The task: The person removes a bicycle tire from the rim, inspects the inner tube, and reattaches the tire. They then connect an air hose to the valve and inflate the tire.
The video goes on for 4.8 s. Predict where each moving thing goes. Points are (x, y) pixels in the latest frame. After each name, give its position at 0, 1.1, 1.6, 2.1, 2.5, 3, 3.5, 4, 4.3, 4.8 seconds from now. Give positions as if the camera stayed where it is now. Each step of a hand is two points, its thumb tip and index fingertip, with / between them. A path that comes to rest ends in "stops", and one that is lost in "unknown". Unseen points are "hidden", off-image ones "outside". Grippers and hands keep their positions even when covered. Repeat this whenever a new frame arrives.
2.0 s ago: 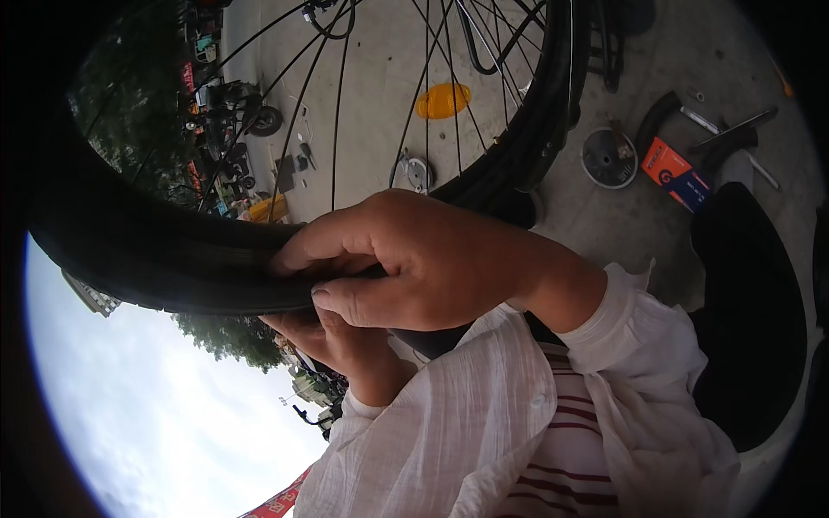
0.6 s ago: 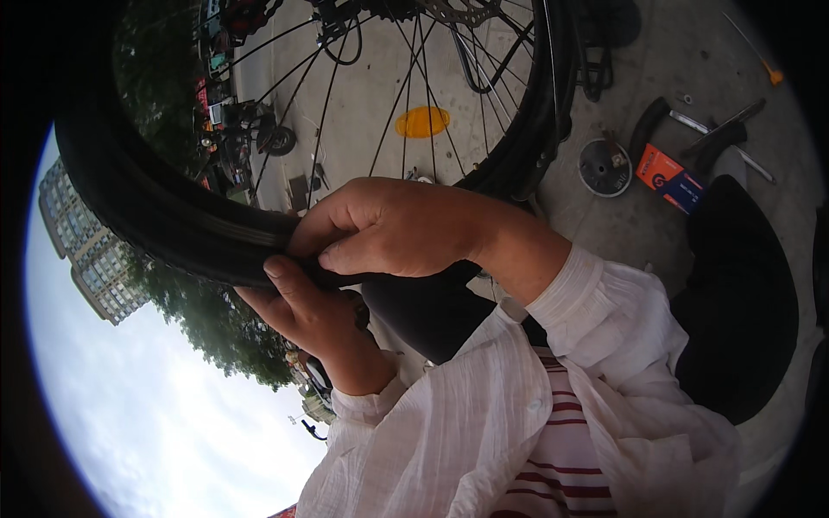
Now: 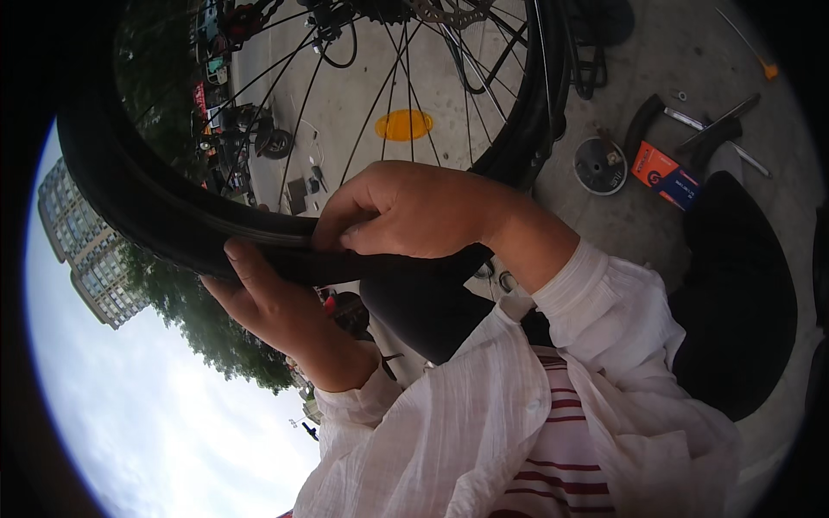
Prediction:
bicycle rear wheel with black tire: (317, 110) (321, 82) (317, 105) (323, 94) (324, 100) (332, 95) (335, 94) (331, 105) stops
left hand: (226, 244)/(215, 236) (208, 206)/(199, 208) (217, 170)/(184, 185) (211, 165)/(184, 181) (194, 155)/(158, 176) (304, 223)/(290, 215) (262, 231)/(259, 208) (245, 248)/(231, 222) (316, 249)/(297, 215) (318, 222)/(316, 188)
right hand: (352, 244)/(328, 246) (330, 257)/(347, 222) (450, 125)/(458, 134) (397, 244)/(405, 215) (381, 250)/(399, 206) (375, 245)/(382, 207) (417, 241)/(427, 202) (405, 242)/(424, 202) (396, 245)/(431, 206) (390, 245)/(427, 211)

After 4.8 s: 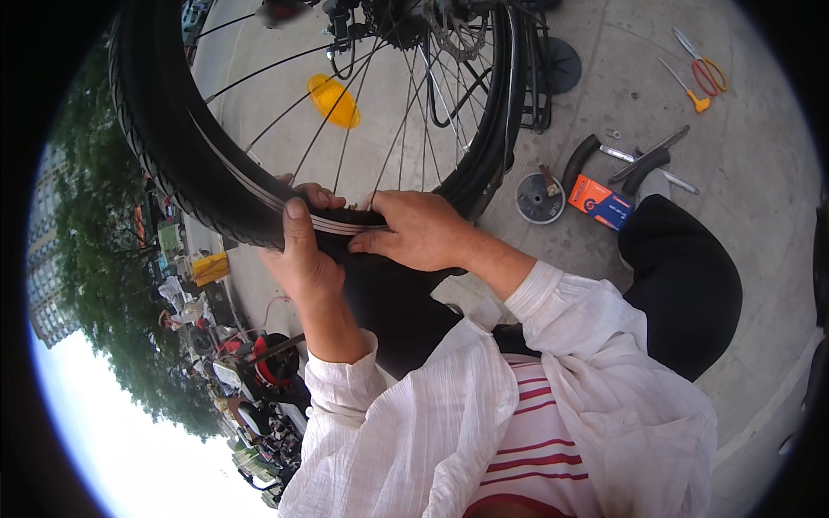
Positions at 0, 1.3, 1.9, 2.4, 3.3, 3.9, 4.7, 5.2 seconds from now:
bicycle rear wheel with black tire: (321, 101) (332, 88) (326, 89) (336, 90) (345, 82) (348, 60) (338, 67) (329, 81)
left hand: (293, 202)/(289, 178) (213, 109)/(228, 131) (193, 85)/(209, 108) (178, 40)/(192, 58) outside unknown
right hand: (350, 249)/(384, 223) (404, 218)/(409, 190) (390, 242)/(399, 207) (412, 228)/(411, 202) (392, 242)/(396, 216) (379, 238)/(389, 208) (385, 195)/(390, 190) (378, 243)/(390, 211)

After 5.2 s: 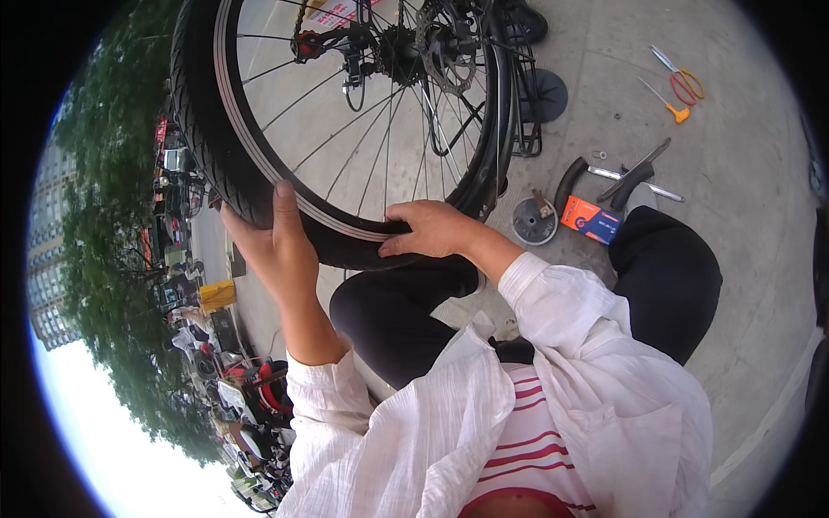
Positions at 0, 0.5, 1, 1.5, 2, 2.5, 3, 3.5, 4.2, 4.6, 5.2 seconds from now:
left hand: (278, 181)/(246, 181) (351, 230)/(314, 226) (296, 201)/(273, 197) (356, 229)/(327, 221) (316, 217)/(304, 213) (337, 218)/(306, 209) (347, 228)/(330, 212) (332, 218)/(325, 209) (371, 235)/(364, 227) (363, 239)/(354, 229) (388, 241)/(377, 231)
right hand: (382, 254)/(394, 228) (378, 230)/(384, 225) (397, 255)/(399, 231) (414, 210)/(413, 206) (479, 204)/(464, 206) (442, 198)/(439, 195) (399, 252)/(406, 225) (435, 213)/(449, 217) (424, 223)/(430, 210) (399, 254)/(405, 225) (416, 239)/(425, 217)

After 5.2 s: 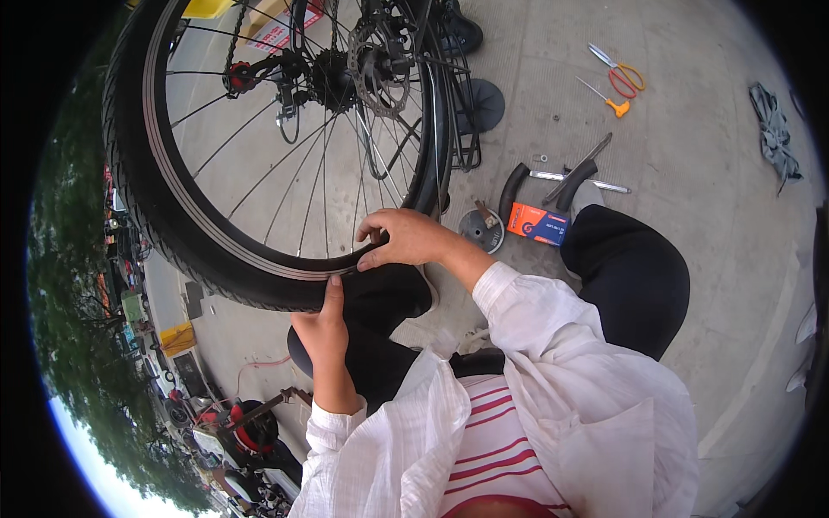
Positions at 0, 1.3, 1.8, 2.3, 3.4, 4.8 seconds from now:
bicycle rear wheel with black tire: (282, 136) (283, 151) (282, 157) (284, 153) (283, 159) (297, 170)
left hand: (337, 277)/(325, 266) (316, 279)/(306, 268) (289, 265)/(285, 267) (289, 263)/(286, 266) (307, 271)/(294, 268) (303, 293)/(273, 241)
right hand: (364, 270)/(371, 245) (351, 288)/(358, 253) (388, 273)/(387, 255) (404, 263)/(401, 240) (358, 274)/(350, 253) (418, 198)/(419, 196)

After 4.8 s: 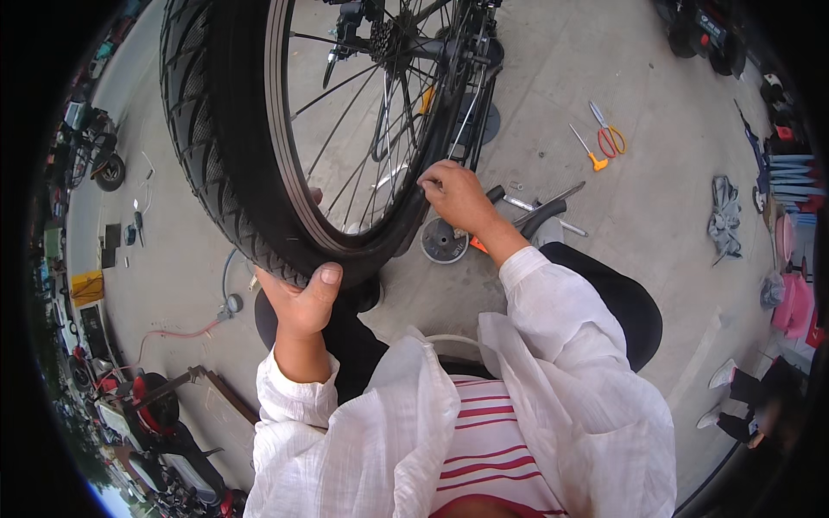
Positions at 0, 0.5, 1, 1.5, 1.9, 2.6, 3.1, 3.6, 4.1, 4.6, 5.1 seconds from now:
bicycle rear wheel with black tire: (324, 117) (355, 120) (345, 118) (352, 116) (342, 115) (328, 118) (315, 108) (322, 79) (317, 75) (315, 77) (329, 94)
left hand: (335, 267)/(287, 190) (335, 263)/(282, 179) (332, 261)/(273, 182) (332, 255)/(272, 186) (337, 258)/(270, 183) (333, 256)/(266, 186) (319, 247)/(250, 187) (325, 244)/(289, 233) (303, 247)/(287, 231) (310, 224)/(293, 208) (328, 200)/(255, 181)
right hand: (421, 191)/(420, 190) (426, 185)/(429, 181) (436, 184)/(430, 181) (428, 186)/(426, 183) (435, 193)/(425, 188) (432, 200)/(424, 197) (421, 211)/(419, 207) (349, 239)/(350, 227) (325, 267)/(334, 236) (408, 212)/(397, 204) (388, 262)/(394, 236)

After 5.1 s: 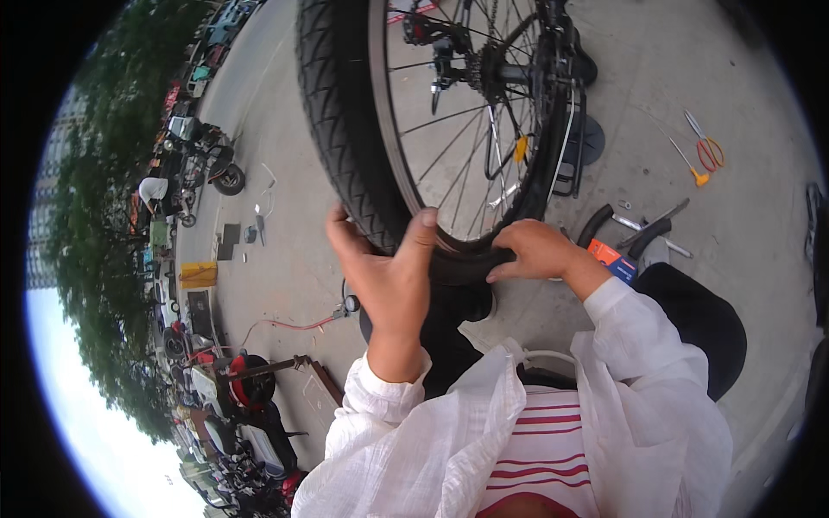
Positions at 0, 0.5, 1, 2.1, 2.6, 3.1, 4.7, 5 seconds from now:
bicycle rear wheel with black tire: (434, 123) (446, 105) (461, 72) (441, 120) (429, 132) (429, 151) (411, 122) (410, 118)
left hand: (436, 210)/(376, 193) (448, 254)/(438, 243) (457, 252)/(439, 241) (451, 250)/(432, 246) (453, 259)/(438, 250) (468, 266)/(449, 251) (460, 268)/(435, 247) (449, 270)/(441, 252)
right hand: (493, 273)/(500, 249) (461, 261)/(456, 247) (463, 254)/(463, 233) (518, 250)/(504, 239) (496, 222)/(495, 225) (527, 246)/(516, 237) (476, 264)/(471, 248) (466, 273)/(465, 249)

